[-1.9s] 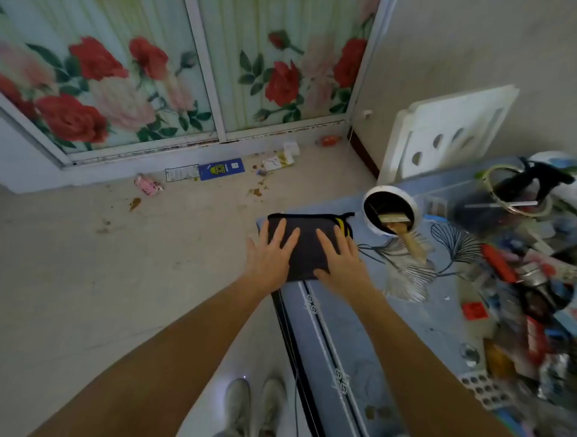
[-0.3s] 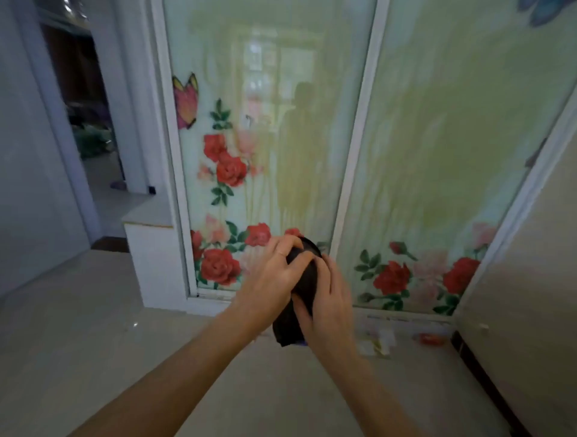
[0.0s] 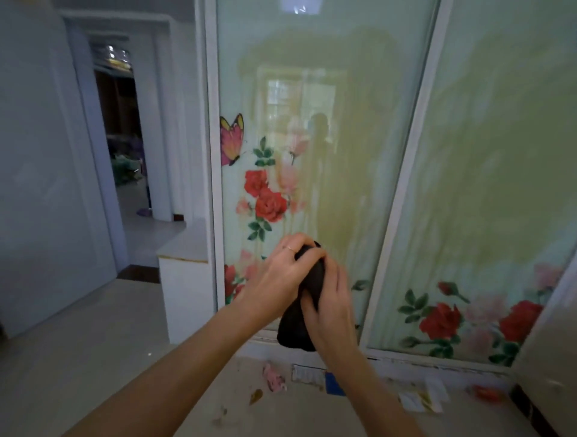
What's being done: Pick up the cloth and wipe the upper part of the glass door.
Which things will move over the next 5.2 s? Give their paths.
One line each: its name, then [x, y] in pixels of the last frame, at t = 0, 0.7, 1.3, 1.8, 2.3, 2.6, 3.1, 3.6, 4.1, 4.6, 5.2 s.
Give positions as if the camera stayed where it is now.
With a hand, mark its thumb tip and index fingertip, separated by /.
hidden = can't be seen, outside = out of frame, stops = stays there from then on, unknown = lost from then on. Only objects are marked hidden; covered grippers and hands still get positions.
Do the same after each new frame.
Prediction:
dark gray and yellow cleaning cloth: [302, 296] [243, 173] [227, 131] [232, 109] [240, 92] [241, 93] [240, 88] [260, 90] [271, 91] [255, 78] [253, 65]
left hand: [305, 269]/[320, 244] [238, 147]/[245, 133] [220, 107]/[232, 102] [231, 89]/[238, 81] [241, 72]/[246, 71] [231, 72]/[235, 69] [221, 77]/[221, 64] [220, 80]/[222, 65] [221, 80]/[221, 64] [220, 82]/[222, 63] [223, 73]/[223, 57]
right hand: [308, 284]/[322, 251] [242, 159]/[251, 139] [226, 118]/[237, 107] [227, 114]/[233, 98] [239, 96]/[245, 80] [231, 97]/[236, 81] [228, 87]/[227, 73] [253, 88]/[252, 73] [266, 88]/[264, 72] [249, 76]/[246, 62] [239, 60]/[241, 45]

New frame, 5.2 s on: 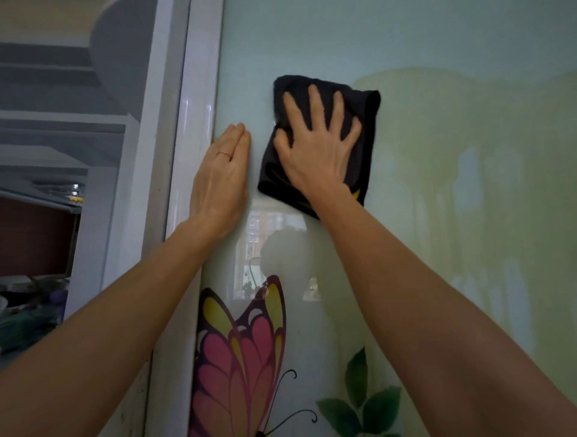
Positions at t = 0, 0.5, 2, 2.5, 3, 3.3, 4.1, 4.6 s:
dark gray and yellow cleaning cloth: [319, 146] [321, 168] [378, 181] [369, 147] [434, 138] [389, 128] [435, 158] [406, 178]
left hand: [232, 165]/[235, 124] [239, 168]/[248, 125] [289, 154]/[294, 113] [301, 148]/[303, 106] [303, 129]/[305, 91] [308, 128]/[320, 91] [326, 124]/[321, 94] [328, 124]/[320, 94]
right hand: [283, 133]/[290, 99] [286, 153]/[288, 127] [351, 169]/[341, 138] [342, 131]/[334, 103] [410, 111]/[430, 81] [357, 110]/[359, 75] [405, 144]/[400, 115] [369, 168]/[365, 138]

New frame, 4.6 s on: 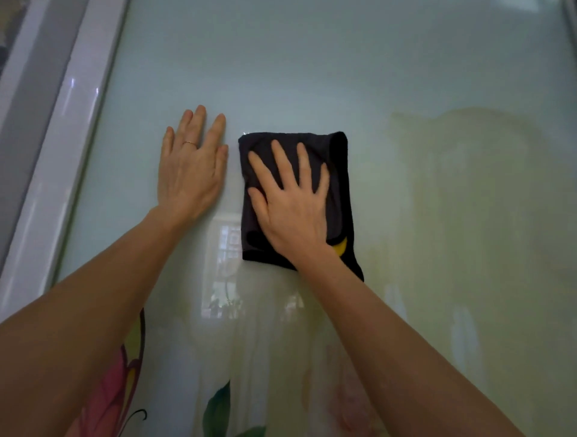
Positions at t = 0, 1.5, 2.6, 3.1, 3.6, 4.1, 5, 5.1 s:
dark gray and yellow cleaning cloth: [297, 200] [331, 191] [408, 200] [418, 194] [410, 181] [449, 186] [460, 193] [485, 197]
left hand: [218, 142]/[213, 112] [228, 147]/[222, 114] [333, 156]/[331, 125] [337, 145]/[335, 114] [337, 144]/[336, 114] [336, 146]/[335, 115] [368, 149]/[367, 114] [378, 150]/[377, 115]
right hand: [255, 188]/[258, 157] [296, 175]/[295, 146] [382, 174]/[387, 149] [390, 175]/[386, 145] [385, 162]/[378, 134] [417, 160]/[430, 132] [436, 173]/[427, 144] [462, 171]/[464, 146]

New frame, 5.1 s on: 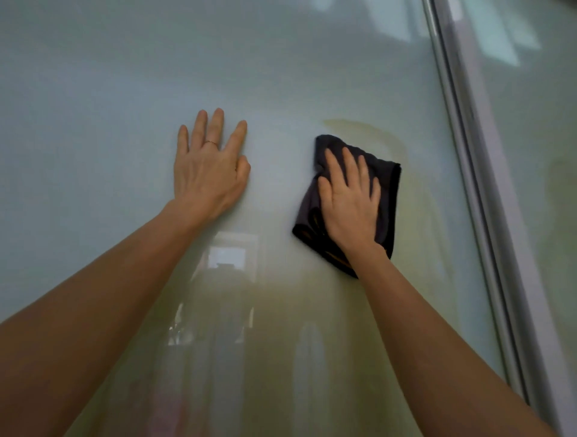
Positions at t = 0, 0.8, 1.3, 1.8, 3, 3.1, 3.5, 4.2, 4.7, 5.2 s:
dark gray and yellow cleaning cloth: [350, 205] [353, 204] [376, 173] [378, 169] [393, 212] [407, 211] [418, 232] [437, 254] [405, 305] [398, 324]
left hand: [237, 152]/[237, 115] [278, 151]/[278, 119] [283, 150]/[282, 118] [310, 152]/[309, 121] [310, 152]/[309, 122] [309, 153]/[308, 122] [309, 153]/[308, 122] [311, 156]/[309, 126] [311, 161]/[307, 130] [308, 165]/[306, 134]
right hand: [323, 178]/[331, 154] [330, 176]/[334, 152] [358, 141]/[375, 123] [349, 142]/[356, 117] [366, 191]/[369, 162] [379, 190]/[383, 162] [389, 204]/[401, 178] [408, 229]/[415, 201] [367, 289]/[366, 251] [360, 303]/[359, 265]

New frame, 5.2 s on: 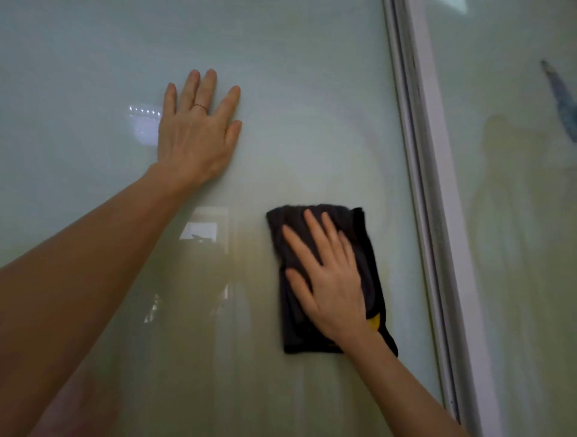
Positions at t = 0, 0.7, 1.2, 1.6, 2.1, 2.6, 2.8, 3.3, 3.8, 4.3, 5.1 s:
dark gray and yellow cleaning cloth: [326, 278] [317, 287] [358, 266] [303, 230] [268, 234] [222, 307] [234, 245] [190, 286] [128, 322] [140, 270] [140, 316]
left hand: [233, 117]/[229, 80] [230, 124]/[228, 88] [230, 125]/[228, 89] [213, 126]/[215, 90] [151, 127]/[153, 88] [139, 134]/[143, 96] [133, 135]/[139, 97] [103, 136]/[114, 99] [84, 135]/[98, 97] [73, 134]/[89, 97] [70, 136]/[86, 99]
right hand: [291, 261]/[290, 223] [278, 276]/[280, 235] [330, 231]/[352, 204] [272, 205]/[268, 175] [231, 214]/[220, 183] [182, 309]/[155, 281] [192, 225]/[184, 192] [145, 284]/[120, 250] [77, 333]/[33, 312] [91, 258]/[69, 221] [91, 310]/[62, 273]

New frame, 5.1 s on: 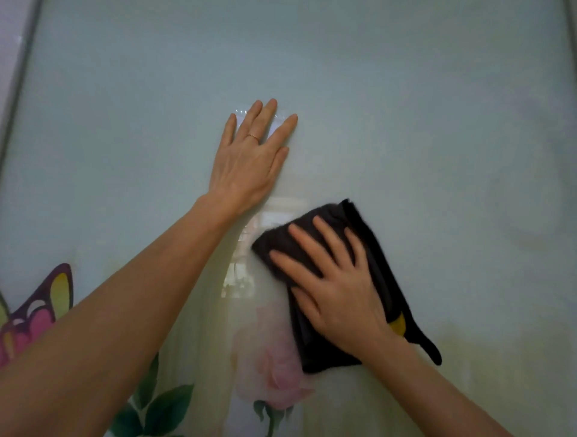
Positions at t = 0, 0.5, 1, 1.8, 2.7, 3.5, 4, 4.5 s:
dark gray and yellow cleaning cloth: [334, 287] [312, 254] [263, 289] [262, 266] [263, 275] [179, 294] [181, 265] [191, 210]
left hand: [279, 142]/[288, 111] [268, 143]/[278, 112] [208, 147]/[219, 116] [204, 145]/[214, 114] [173, 169]/[187, 141] [135, 160]/[146, 131] [94, 166]/[107, 135] [80, 175]/[91, 143]
right hand: [296, 278]/[278, 248] [278, 235]/[270, 203] [226, 279]/[210, 251] [228, 240]/[226, 203] [227, 252]/[226, 216] [140, 282]/[126, 250] [142, 242]/[138, 207] [151, 190]/[154, 156]

